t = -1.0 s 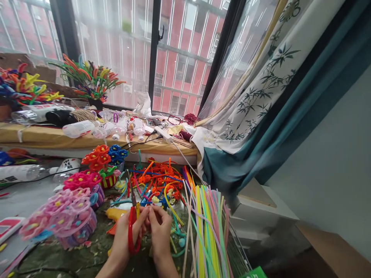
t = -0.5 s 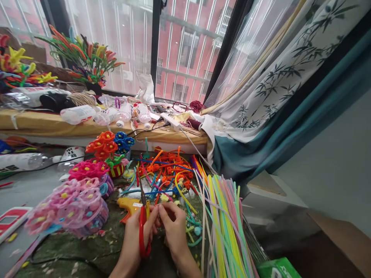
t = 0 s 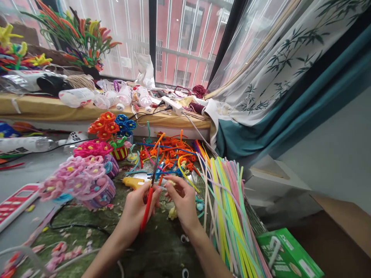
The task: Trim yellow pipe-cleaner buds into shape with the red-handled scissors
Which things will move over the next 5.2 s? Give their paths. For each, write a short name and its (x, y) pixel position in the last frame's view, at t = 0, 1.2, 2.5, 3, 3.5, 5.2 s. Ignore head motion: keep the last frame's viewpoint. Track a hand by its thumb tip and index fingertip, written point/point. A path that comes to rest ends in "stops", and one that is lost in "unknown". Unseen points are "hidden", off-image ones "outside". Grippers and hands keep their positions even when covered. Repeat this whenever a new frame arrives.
red and yellow handled scissors: (151, 192) (137, 186) (142, 206) hidden hidden (143, 200)
pale yellow pipe-cleaner bud: (170, 184) (168, 193) (184, 177) (181, 178) stops
left hand: (163, 185)/(158, 196) (157, 185)/(151, 199) (140, 211)/(135, 204) unknown
right hand: (164, 183)/(163, 179) (161, 199)/(161, 191) (185, 173)/(179, 179) (181, 176)/(176, 175) (179, 177)/(175, 184) (182, 175)/(175, 177)

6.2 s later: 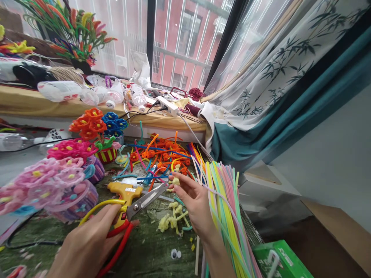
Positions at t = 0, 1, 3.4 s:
left hand: (132, 222)/(124, 217) (123, 226)/(128, 220) (133, 236)/(127, 231)
right hand: (172, 185)/(173, 174) (170, 188)/(172, 183) (170, 185)/(172, 181)

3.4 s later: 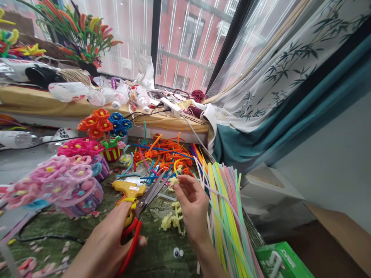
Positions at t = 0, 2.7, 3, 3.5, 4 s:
left hand: (138, 232)/(132, 227) (128, 223)/(127, 221) (127, 222)/(127, 220) (126, 225)/(125, 225) (127, 224)/(124, 228)

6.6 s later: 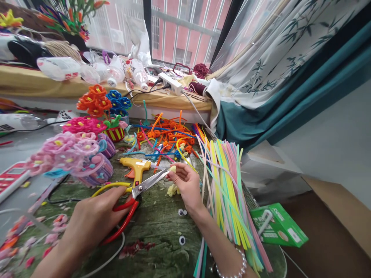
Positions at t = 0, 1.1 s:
left hand: (128, 199)/(126, 198) (129, 202)/(126, 206)

